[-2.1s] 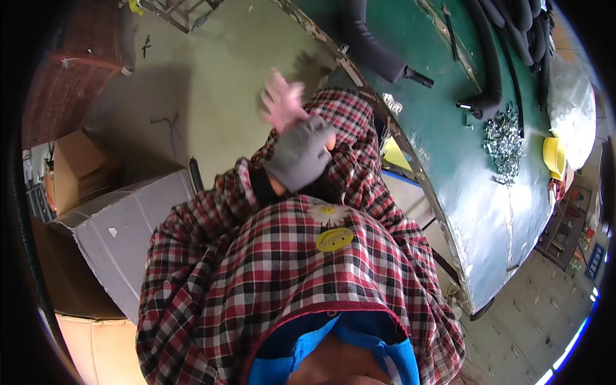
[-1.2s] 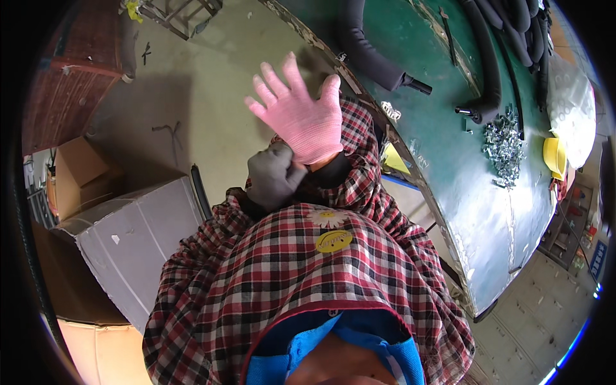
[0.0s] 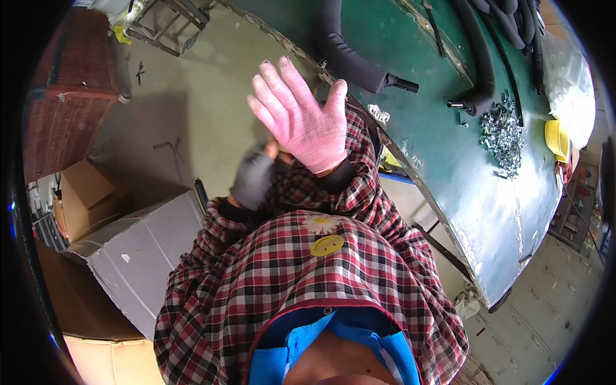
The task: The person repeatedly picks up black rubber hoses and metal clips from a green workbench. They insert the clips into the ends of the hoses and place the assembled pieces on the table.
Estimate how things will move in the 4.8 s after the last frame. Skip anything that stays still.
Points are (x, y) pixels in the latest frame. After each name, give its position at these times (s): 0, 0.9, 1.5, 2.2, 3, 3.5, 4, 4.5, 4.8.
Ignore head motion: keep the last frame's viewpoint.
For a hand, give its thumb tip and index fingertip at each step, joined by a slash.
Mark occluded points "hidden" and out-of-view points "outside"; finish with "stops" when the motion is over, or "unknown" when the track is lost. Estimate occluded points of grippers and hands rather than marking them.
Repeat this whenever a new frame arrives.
black foam-covered curved hose: (330, 24) (330, 24) (330, 24) outside (258, 81) (321, 93) (299, 99) (291, 92) (299, 104)
small metal spring clip: (462, 120) (462, 120) (462, 120) (462, 120) (462, 120) (460, 118) (399, 112) (312, 113) (315, 107)
left hand: (278, 150)/(285, 142) (317, 169)/(319, 152) (312, 173)/(315, 155) (326, 64)/(366, 42) (218, 151)/(215, 120) (310, 103)/(324, 70) (304, 109)/(305, 81) (307, 106)/(302, 82) (311, 111)/(304, 83)
right hand: (351, 84)/(281, 62) (314, 121)/(307, 162) (282, 128)/(291, 107) (357, 80)/(370, 64) (217, 128)/(193, 151) (454, 121)/(463, 124) (393, 108)/(381, 108) (313, 117)/(316, 110) (342, 94)/(303, 114)

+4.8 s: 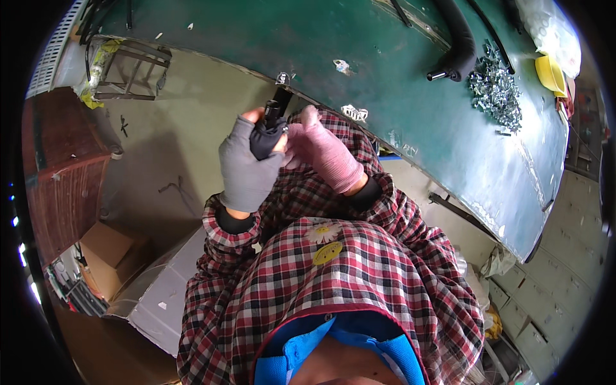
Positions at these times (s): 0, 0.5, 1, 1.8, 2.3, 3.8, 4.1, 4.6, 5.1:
black foam-covered curved hose: (267, 137) (284, 149) (297, 148) (315, 142) (317, 128) (286, 112) (290, 119) (294, 126) (295, 126)
thin black tool with metal tip: (400, 13) (400, 13) (400, 13) (400, 13) (400, 13) (341, 89) (350, 89) (353, 91) (349, 90)
small metal spring clip: (286, 130) (299, 123) (315, 116) hidden hidden (303, 98) (309, 100) hidden hidden
left hand: (282, 136)/(267, 112) (291, 146)/(281, 121) (310, 151)/(291, 121) (313, 148)/(306, 117) (307, 133)/(307, 100) (293, 127)/(282, 104) (297, 131)/(287, 107) (298, 136)/(292, 110) (296, 134)/(295, 107)
right hand: (307, 108)/(277, 139) (295, 126)/(281, 140) (323, 112)/(308, 111) (328, 115)/(310, 119) (336, 99)/(315, 94) (356, 84)/(361, 83) (367, 85)/(370, 84) (382, 87)/(376, 81) (380, 88)/(365, 88)

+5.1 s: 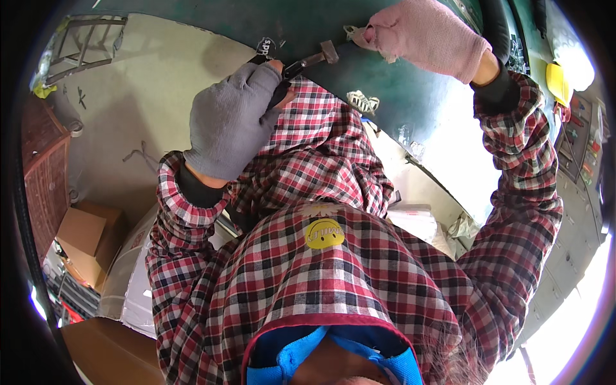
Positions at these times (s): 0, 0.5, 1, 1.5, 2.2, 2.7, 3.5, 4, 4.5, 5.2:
black foam-covered curved hose: (280, 91) (280, 93) (161, 184) (254, 141) (259, 94) (278, 62) (272, 79) (276, 90) (311, 100) (325, 97)
thin black tool with metal tip: (346, 46) (330, 56) outside stops
small metal spring clip: hidden hidden hidden hidden (472, 83) (443, 54) (305, 79) (338, 62) (384, 44) (375, 47)
left hand: (276, 96)/(276, 62) (284, 95)/(276, 65) (106, 202)/(65, 140) (182, 104)/(157, 83) (277, 109)/(272, 78) (293, 76)/(293, 56) (294, 87)/(279, 54) (298, 100)/(284, 62) (329, 112)/(317, 65) (330, 107)/(325, 56)
right hand: (387, 51)/(368, 47) (353, 45)/(372, 58) (365, 19)/outside (288, 126)/(276, 102) (483, 87)/(484, 87) (442, 66)/(445, 62) (314, 73)/(284, 69) (312, 85)/(284, 74) (414, 45)/(368, 41) (405, 47)/(373, 37)

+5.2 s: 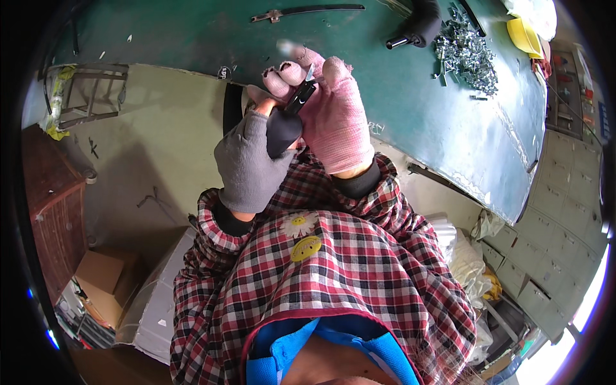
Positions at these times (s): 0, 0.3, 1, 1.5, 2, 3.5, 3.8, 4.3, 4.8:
black foam-covered curved hose: (283, 130) (281, 127) (278, 125) (256, 114) (249, 113) (256, 137) (259, 137) (245, 133) (191, 249)
thin black tool with metal tip: (308, 9) (308, 9) (308, 9) (308, 9) (336, 66) (327, 81) (313, 88) (343, 55) (320, 24)
small metal spring clip: (310, 73) (308, 75) (288, 71) (277, 69) (279, 71) (291, 97) hidden hidden hidden
left hand: (292, 137)/(273, 93) (290, 133)/(271, 92) (284, 126)/(268, 91) (266, 115)/(257, 75) (266, 116)/(262, 77) (269, 146)/(273, 98) (265, 146)/(274, 100) (259, 138)/(261, 96) unknown
right hand: (338, 64)/(306, 64) (336, 63)/(299, 61) (312, 67)/(298, 77) (332, 24)/(336, 6) (343, 62)/(341, 56) (339, 79)/(337, 77) (323, 83)/(335, 84) (344, 66)/(344, 67) (246, 230)/(222, 202)

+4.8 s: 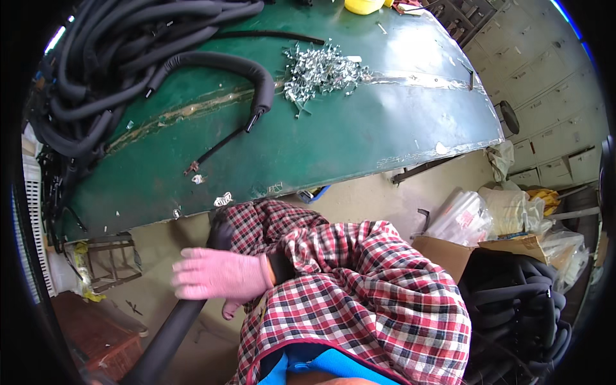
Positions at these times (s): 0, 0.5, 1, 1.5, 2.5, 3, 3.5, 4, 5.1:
black foam-covered curved hose: (178, 322) (398, 48) (412, 70) stops
black foam-covered curved hose: (221, 61) (221, 61) (171, 43) (148, 133) (181, 254) (160, 241) (171, 244) (170, 246) (174, 234)
small metal spring clip: hidden hidden hidden hidden (289, 117) (228, 178) (188, 227) (192, 193) hidden
right hand: (223, 306)/(183, 283) (418, 100)/(429, 81) (236, 67)/(247, 52) (104, 238)/(104, 228) (290, 123)/(292, 121) (191, 226)/(197, 233) (188, 223)/(192, 235) (188, 187)/(183, 193) (169, 185)/(164, 202)

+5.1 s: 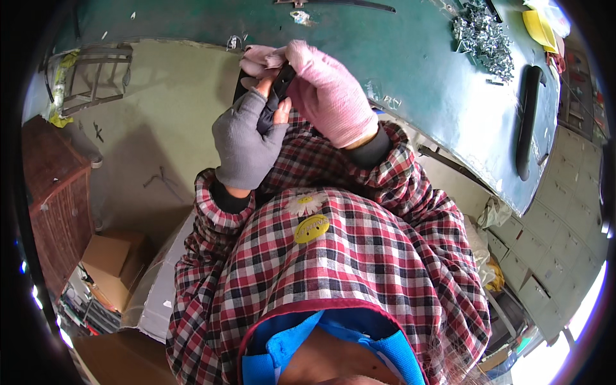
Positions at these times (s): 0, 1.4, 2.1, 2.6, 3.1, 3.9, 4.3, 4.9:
black foam-covered curved hose: (271, 108) (255, 88) (256, 95) (260, 103) (257, 102) (238, 96) (170, 204) (242, 90)
thin black tool with metal tip: (342, 3) (361, 37) (310, 47) (315, 53) (308, 56) (328, 27) outside outside
small metal spring clip: hidden (282, 50) (286, 61) (294, 67) hidden hidden hidden hidden
left hand: (287, 102)/(274, 74) (265, 87)/(267, 52) (263, 99)/(271, 58) (269, 102)/(276, 61) (268, 101)/(278, 59) (245, 92)/(250, 55) (82, 277)/(54, 243) (266, 103)/(259, 68)
right hand: (304, 42)/(264, 56) (360, 43)/(357, 39) (311, 42)/(327, 52) (318, 49)/(343, 47) (312, 54)/(336, 51) (342, 22)/(360, 22) (269, 127)/(271, 91) (322, 115)/(324, 99)

